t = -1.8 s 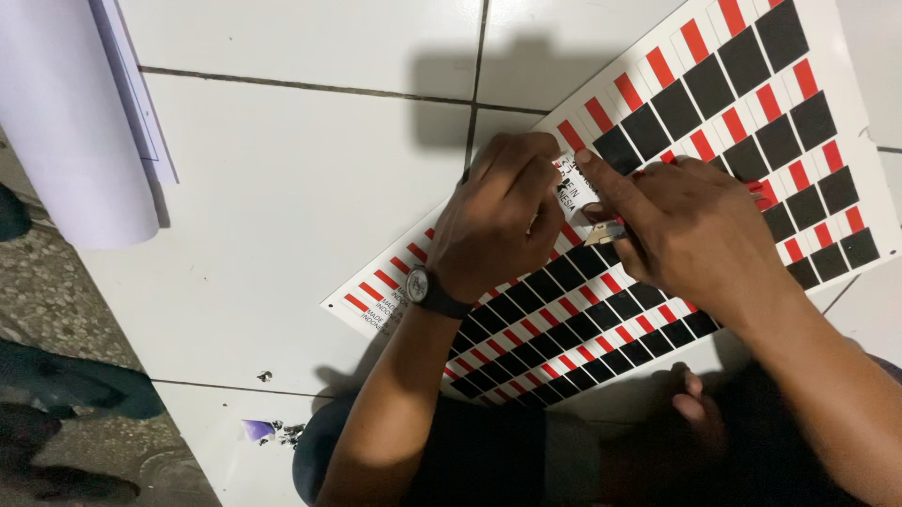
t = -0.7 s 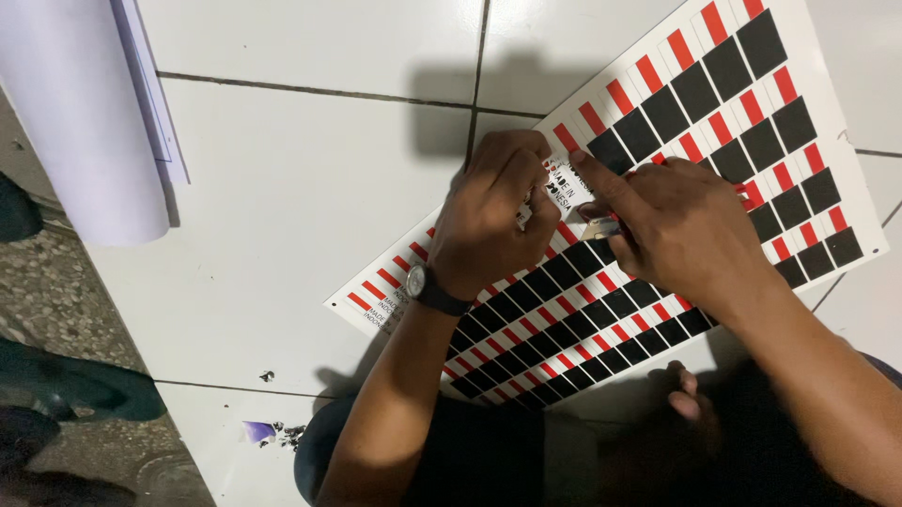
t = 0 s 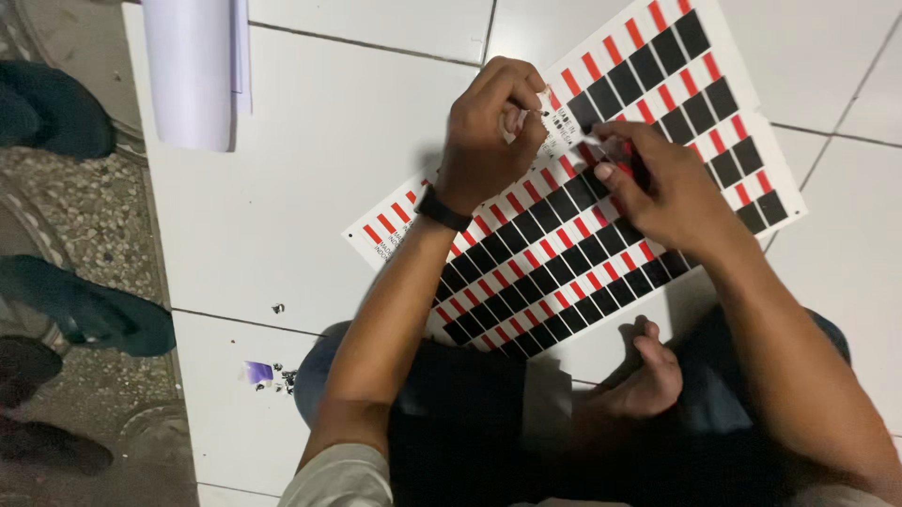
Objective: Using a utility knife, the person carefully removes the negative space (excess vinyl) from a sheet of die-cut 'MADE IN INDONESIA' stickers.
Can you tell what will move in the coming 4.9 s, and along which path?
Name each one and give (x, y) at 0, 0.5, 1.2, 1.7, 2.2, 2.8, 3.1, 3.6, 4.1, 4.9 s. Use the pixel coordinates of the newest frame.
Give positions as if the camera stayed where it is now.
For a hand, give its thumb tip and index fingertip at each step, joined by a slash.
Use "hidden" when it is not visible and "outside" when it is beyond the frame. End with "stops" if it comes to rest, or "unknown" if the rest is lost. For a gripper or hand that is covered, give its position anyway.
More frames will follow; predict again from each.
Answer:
red utility knife: (626, 158) (655, 390) outside outside outside outside outside outside outside outside
small black vinyl scrap with letter cutouts: (558, 130) (587, 325) outside outside outside outside outside outside outside outside
left hand: (531, 113)/(532, 115) (562, 342)/(564, 341) outside outside outside outside outside outside outside outside
right hand: (602, 171)/(598, 130) (631, 385)/(626, 371) outside outside outside outside outside outside outside outside

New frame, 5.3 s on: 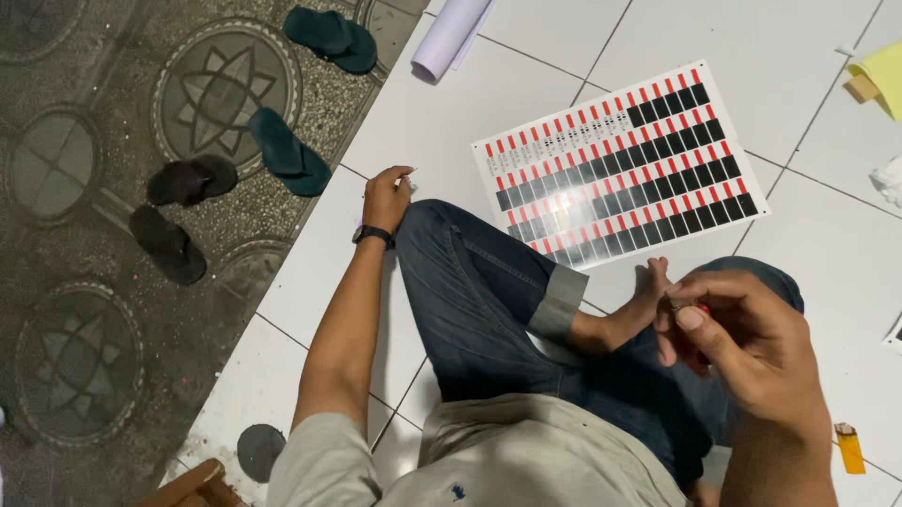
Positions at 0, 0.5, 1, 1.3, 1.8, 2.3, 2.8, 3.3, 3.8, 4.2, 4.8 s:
red utility knife: (696, 321) (665, 309) (660, 318) (661, 340) (664, 345) (676, 344) (672, 335) (668, 325) (668, 327) (675, 326) hidden
small black vinyl scrap with letter cutouts: (406, 180) (393, 182) (492, 160) (523, 179) (550, 190) (452, 169) (399, 177) (385, 191) (392, 191) (401, 190) (401, 190)
left hand: (403, 180)/(413, 170) (386, 193)/(386, 178) (493, 176)/(482, 156) (527, 190)/(510, 151) (552, 205)/(521, 159) (444, 175)/(445, 168) (393, 178)/(393, 172) (370, 194)/(380, 195) (377, 176)/(369, 169) (530, 212)/(534, 211) (646, 334)/(659, 338)
right hand: (689, 315)/(677, 297) (657, 303)/(650, 292) (650, 314)/(644, 301) (657, 322)/(648, 310) (658, 327)/(650, 313) (669, 339)/(661, 327) (669, 330)/(659, 318) (665, 319)/(655, 307) (664, 318)/(655, 305) (670, 322)/(660, 301) (687, 359)/(680, 349)

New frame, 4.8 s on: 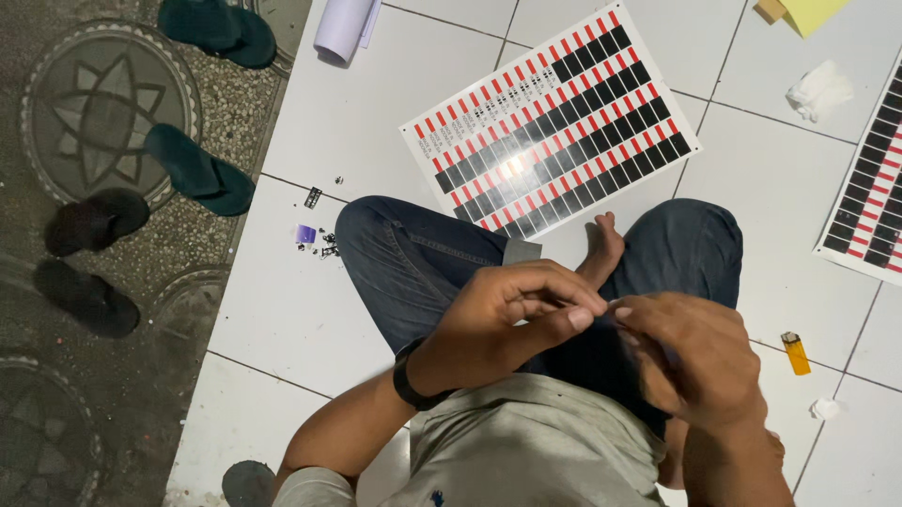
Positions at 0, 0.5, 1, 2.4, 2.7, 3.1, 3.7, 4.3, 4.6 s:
left hand: (584, 316)/(598, 316) (602, 327)/(609, 325) (602, 323)/(607, 326) (582, 299)/(586, 300) (581, 300)/(585, 302) (583, 304)/(589, 305) (589, 309)/(593, 306) stops
right hand: (632, 327)/(623, 319) (641, 344)/(626, 331) (641, 347)/(621, 329) (611, 305)/(602, 309) (608, 305)/(602, 311) (612, 306)/(608, 311) (619, 309)/(610, 318) stops

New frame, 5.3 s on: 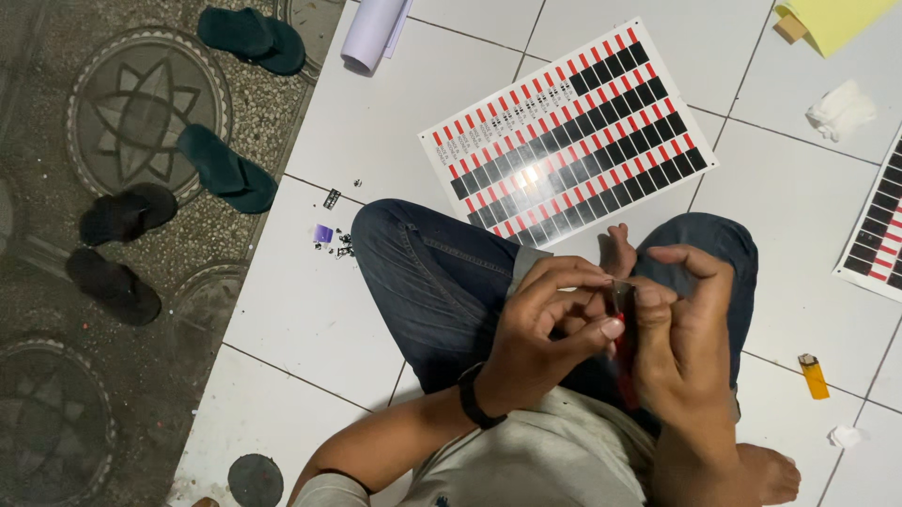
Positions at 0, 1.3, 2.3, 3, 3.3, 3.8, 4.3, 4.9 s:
red utility knife: (623, 338) (620, 268) (608, 96) (592, 112) (592, 113) (589, 119) stops
left hand: (615, 326)/(606, 288) (557, 277)/(552, 273) (542, 101)/(549, 73) (537, 83)/(551, 67) (539, 87)/(550, 69) stops
right hand: (648, 292)/(656, 264) (608, 293)/(636, 262) (601, 112)/(618, 92) (593, 123)/(605, 103) (591, 122)/(605, 105) (589, 131)/(604, 110) (582, 131)/(601, 116) (583, 137)/(602, 119)

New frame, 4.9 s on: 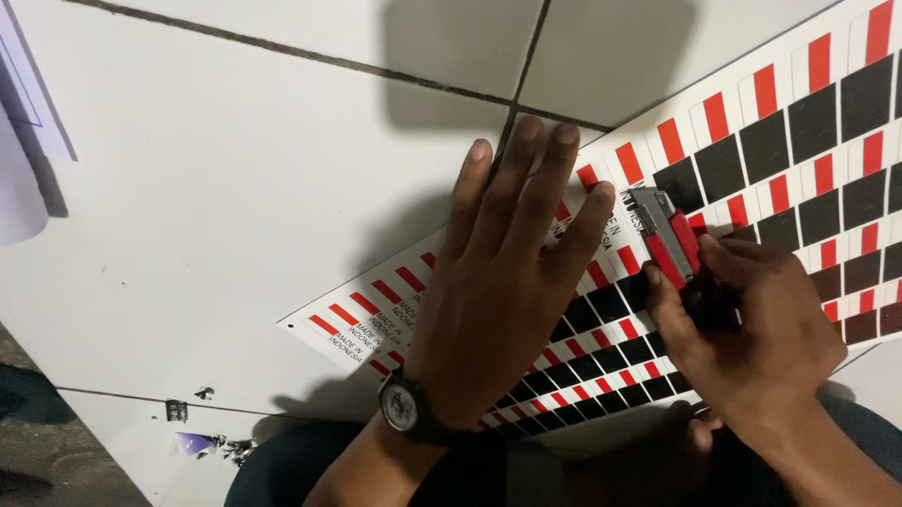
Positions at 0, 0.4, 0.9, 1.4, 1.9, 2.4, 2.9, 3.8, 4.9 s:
red utility knife: (668, 239) (671, 239) (671, 237) (671, 237) (671, 237) (670, 237) (669, 236) (684, 238) (712, 220)
left hand: (581, 221)/(600, 183) (583, 224)/(601, 186) (583, 227)/(600, 185) (579, 224)/(602, 185) (586, 221)/(601, 186) (587, 224)/(610, 184) (594, 226)/(613, 186) (605, 224)/(625, 188) (556, 202)/(647, 190)
right hand: (656, 270)/(714, 248) (657, 273)/(716, 247) (659, 273)/(715, 249) (658, 269)/(714, 245) (661, 267)/(717, 243) (660, 270)/(715, 239) (658, 269)/(715, 239) (669, 261)/(727, 237) (694, 249)/(742, 227)

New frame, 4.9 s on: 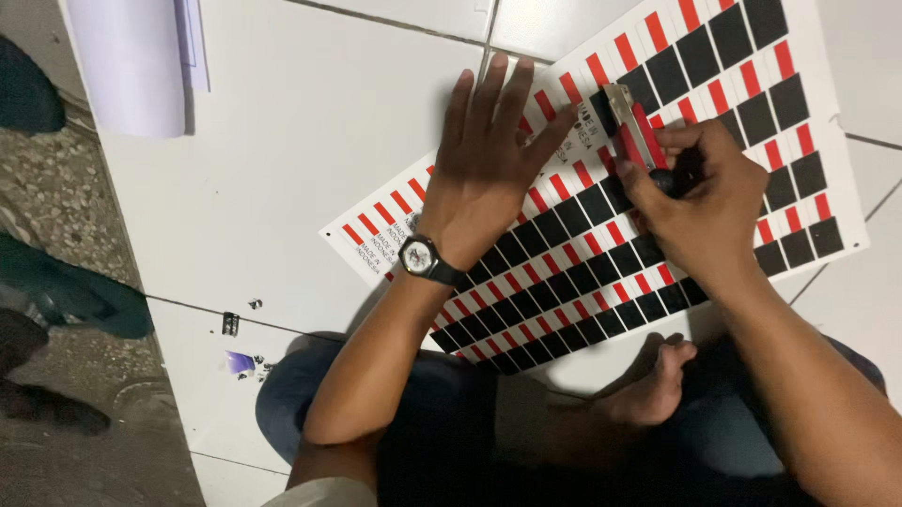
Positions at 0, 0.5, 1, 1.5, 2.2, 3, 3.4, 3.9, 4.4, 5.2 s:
red, white and black sticker sheet: (592, 204) (592, 204) (592, 204) (573, 200) (570, 197) (567, 206) (568, 188) (577, 211) (574, 198) (574, 198)
red utility knife: (637, 137) (645, 140) (734, 213) (720, 255) (722, 231) (711, 211) (712, 227) (719, 216) (664, 83) (634, 84)
left hand: (520, 124)/(573, 97) (470, 156)/(483, 95) (555, 344)/(478, 283) (549, 324)/(494, 268) (520, 322)/(454, 269) (489, 316)/(407, 268) (478, 316)/(411, 264) (482, 291)/(435, 221) (580, 149)/(564, 69) (551, 99)/(561, 75)
right hand: (627, 161)/(660, 141) (629, 171)/(659, 141) (693, 248)/(732, 196) (681, 261)/(701, 236) (700, 240)/(719, 212) (686, 220)/(703, 198) (678, 243)/(696, 216) (699, 230)/(709, 200) (642, 85)/(657, 73) (642, 79)/(639, 68)

